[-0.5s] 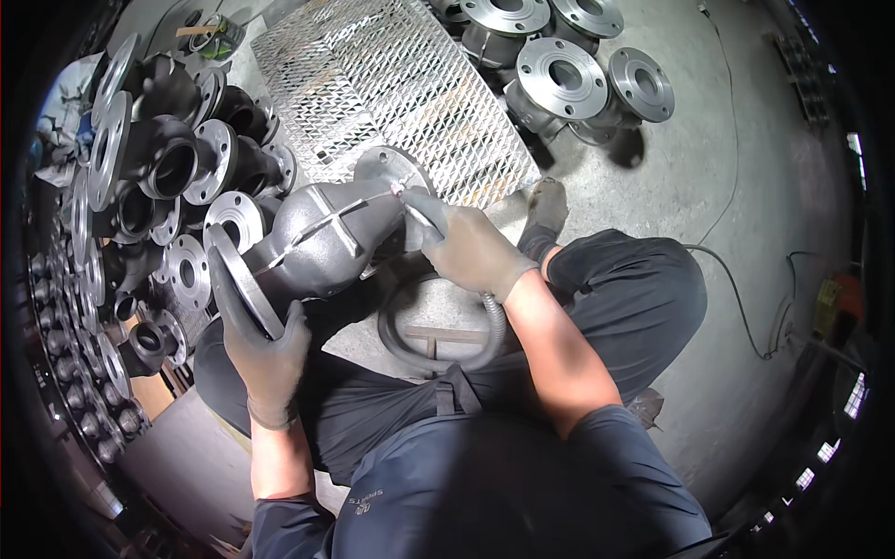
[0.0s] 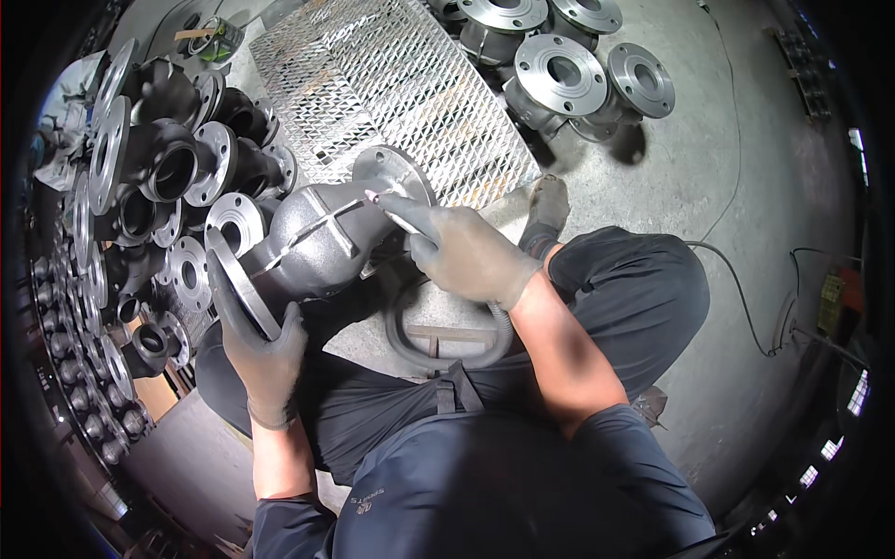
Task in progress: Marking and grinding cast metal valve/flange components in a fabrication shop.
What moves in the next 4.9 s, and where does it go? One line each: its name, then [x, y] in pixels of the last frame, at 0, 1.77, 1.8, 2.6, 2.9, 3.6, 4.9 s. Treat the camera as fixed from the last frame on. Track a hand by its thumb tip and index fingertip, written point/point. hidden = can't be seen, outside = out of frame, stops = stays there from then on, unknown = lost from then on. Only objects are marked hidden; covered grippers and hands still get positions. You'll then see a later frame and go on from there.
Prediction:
gray cast metal flanged valve body: [320, 240] [329, 234] [325, 234] [313, 211] [307, 203] [313, 204] [291, 248]
pencil grinder with gray hose: [403, 224] [488, 207] [487, 207] [453, 226] [404, 218] [475, 178] [472, 182]
left hand: [287, 312]/[215, 254] [317, 309]/[259, 235] [317, 308]/[258, 233] [278, 231]/[206, 184] [255, 199]/[202, 181] [293, 287]/[228, 204] [261, 264]/[214, 227]
right hand: [413, 242]/[385, 197] [488, 225]/[471, 176] [490, 225]/[473, 175] [456, 237]/[442, 194] [401, 232]/[398, 188] [468, 195]/[471, 151] [465, 210]/[473, 158]

